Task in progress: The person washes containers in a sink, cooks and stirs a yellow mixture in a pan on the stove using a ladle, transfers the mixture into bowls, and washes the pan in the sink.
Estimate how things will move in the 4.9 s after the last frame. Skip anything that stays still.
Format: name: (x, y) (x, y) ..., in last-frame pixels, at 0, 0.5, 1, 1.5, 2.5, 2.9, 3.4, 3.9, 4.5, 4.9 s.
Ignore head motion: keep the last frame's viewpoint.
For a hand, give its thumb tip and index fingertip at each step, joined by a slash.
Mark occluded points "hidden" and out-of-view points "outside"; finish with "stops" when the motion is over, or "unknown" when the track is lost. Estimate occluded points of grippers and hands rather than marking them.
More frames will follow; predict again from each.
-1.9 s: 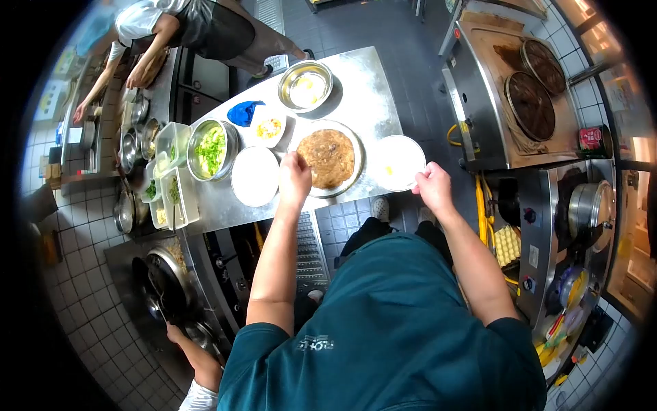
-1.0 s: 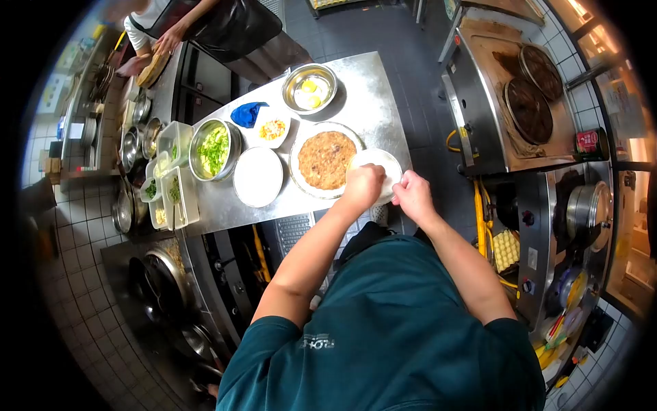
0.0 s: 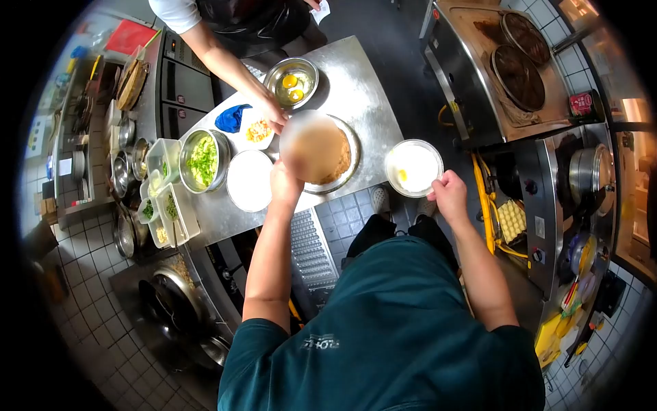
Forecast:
white bowl: (414, 167) (462, 202) (513, 315) (503, 353) hidden hidden hidden hidden hidden hidden
left hand: (303, 162)/(298, 162) (317, 178)/(311, 155) (519, 325)/(519, 329) (552, 339)/(553, 340) (555, 355)/(559, 354) (548, 375)/(552, 375) (549, 384)/(550, 383) (546, 382)/(546, 380) (542, 382)/(541, 380) (536, 385)/(540, 376)
right hand: (435, 181)/(440, 188) (475, 222)/(474, 223) (508, 324)/(506, 326) (494, 362)/(492, 362) (514, 336)/(512, 333) (504, 356)/(503, 355) (539, 390)/(540, 390) (546, 380)/(546, 379) (546, 383)/(545, 381) (544, 386)/(543, 383)

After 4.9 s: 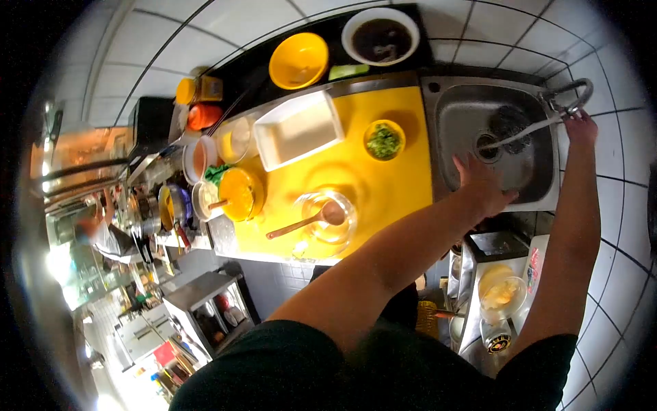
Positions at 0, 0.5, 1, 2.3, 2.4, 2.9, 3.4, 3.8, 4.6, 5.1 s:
steel saucepan with red handle: (170, 207) (170, 207) (170, 207) (161, 218) (164, 219) (264, 268) (350, 320) (376, 323) (356, 323) (359, 342)
metal ladle with yellow handle: (173, 227) (173, 227) (173, 227) (160, 235) (160, 240) (204, 294) (309, 323) (309, 318) (308, 309) (305, 352)
left hand: (508, 195)/(490, 169) (401, 289)/(403, 271) (210, 268)/(211, 266) (163, 279)/(157, 270) (161, 287)/(155, 280) (172, 333)/(178, 333) (276, 370)/(286, 368) (269, 371)/(276, 366) (256, 353)/(265, 350) (244, 379)/(253, 386)
right hand: (581, 107)/(576, 106) (549, 123)/(541, 119) (198, 263)/(200, 253) (168, 271)/(171, 271) (172, 280)/(175, 280) (247, 338)/(253, 336) (308, 372)/(313, 370) (317, 363)/(322, 360) (295, 362)/(303, 355) (295, 371)/(300, 371)

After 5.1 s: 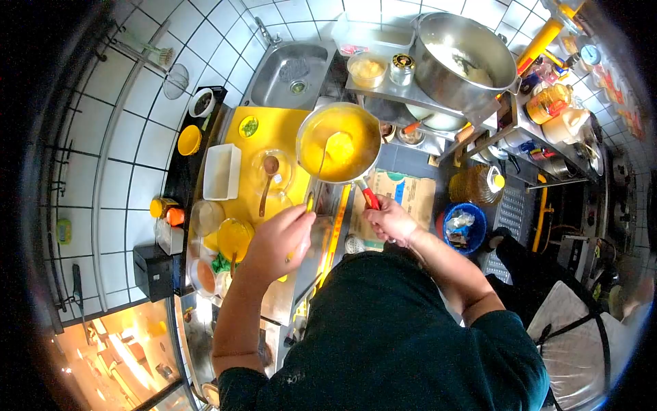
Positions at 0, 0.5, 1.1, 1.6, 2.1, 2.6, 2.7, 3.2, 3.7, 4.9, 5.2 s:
steel saucepan with red handle: (339, 143) (346, 137) (346, 130) (345, 130) (318, 138) (288, 138) (290, 137) (311, 134) (284, 139) (252, 159) (254, 144)
metal ladle with yellow handle: (318, 175) (317, 184) (355, 153) (326, 160) (290, 178) (279, 194) (279, 184) (294, 186) (280, 171) (251, 203) (270, 198)
left hand: (306, 231)/(310, 214) (317, 236)/(321, 222) (354, 207)/(357, 191) (307, 227)/(315, 209) (298, 232)/(298, 217) (295, 232)/(290, 217) (295, 227)/(290, 211) (297, 239)/(300, 223) (298, 217)/(295, 201) (285, 240)/(271, 226) (291, 242)/(283, 222)
right hand: (363, 215)/(367, 211) (363, 209)/(366, 205) (364, 203)/(366, 199) (368, 201)/(372, 196) (351, 201)/(354, 198) (325, 195)/(327, 192) (327, 195)/(329, 192) (340, 195)/(341, 192) (321, 194)/(326, 194) (315, 184)/(315, 178) (311, 171)/(313, 165)

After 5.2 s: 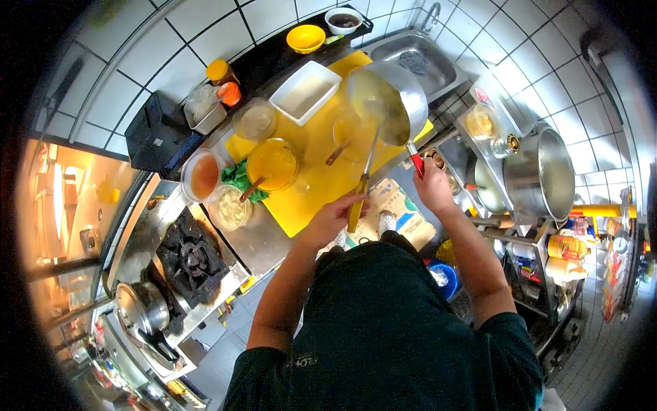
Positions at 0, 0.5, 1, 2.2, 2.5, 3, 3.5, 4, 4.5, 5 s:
steel saucepan with red handle: (386, 104) (395, 93) (405, 104) (480, 235) (484, 229) (483, 226) (483, 228) (483, 246) (494, 266) (498, 272)
metal ladle with yellow handle: (369, 162) (364, 155) (378, 142) (494, 211) (501, 210) (491, 212) (499, 216) (486, 253) (558, 192) (560, 200)
left hand: (358, 217)/(361, 193) (371, 198)/(358, 174) (372, 192)/(369, 167) (489, 221)/(488, 213) (496, 216)/(496, 215) (481, 225)/(485, 213) (493, 224)/(492, 222) (465, 259)/(477, 251) (551, 195)/(553, 189) (558, 200)/(556, 197)
right hand: (416, 171)/(423, 168) (426, 159)/(431, 156) (418, 168)/(421, 169) (460, 264)/(460, 265) (465, 256)/(466, 256) (466, 253)/(465, 253) (464, 257)/(463, 256) (461, 279)/(461, 278) (468, 298)/(469, 298) (472, 305)/(474, 304)

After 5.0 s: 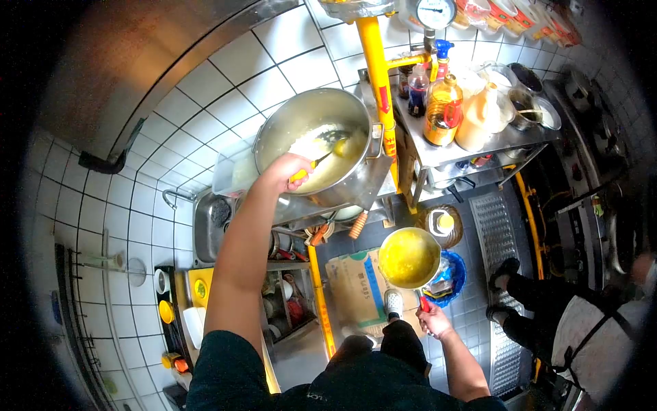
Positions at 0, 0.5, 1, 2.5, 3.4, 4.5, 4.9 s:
steel saucepan with red handle: (410, 258) (396, 265) (320, 289) (214, 275) stops
metal ladle with yellow handle: (318, 161) (286, 190) (288, 326) (210, 301) (204, 300) (205, 294) (202, 298)
left hand: (311, 172)/(313, 167) (266, 211)/(274, 204) (285, 367)/(284, 348) (224, 324)/(218, 316) (217, 323)/(213, 315) stops
right hand: (418, 316)/(420, 312) (412, 321)/(414, 319) (355, 340)/(357, 336) (246, 291)/(249, 288) stops

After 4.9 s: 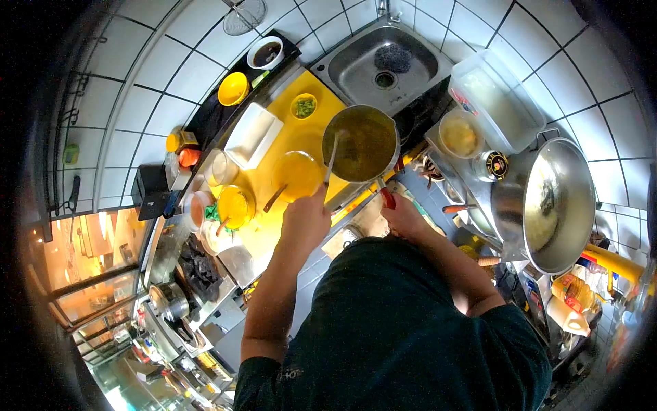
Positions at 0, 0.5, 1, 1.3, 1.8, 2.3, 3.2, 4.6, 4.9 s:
steel saucepan with red handle: (361, 144) (360, 144) (357, 146) (357, 145) (358, 146) (352, 141) (323, 151) (355, 138) (358, 141)
metal ladle with yellow handle: (331, 165) (334, 180) (328, 167) (332, 193) (342, 188) (321, 177) (285, 206) (258, 230) (256, 218)
left hand: (324, 210)/(323, 190) (323, 222)/(324, 202) (325, 208)/(322, 189) (320, 233)/(323, 216) (328, 216)/(331, 207) (320, 213)/(319, 196) (282, 246)/(287, 236) (243, 246)/(249, 239) (260, 245)/(259, 236)
right hand: (382, 209)/(386, 208) (382, 207)/(386, 207) (380, 209)/(384, 209) (380, 209)/(383, 208) (382, 210)/(385, 208) (387, 205)/(392, 197) (365, 219)/(372, 219) (385, 205)/(389, 206) (388, 211)/(392, 211)

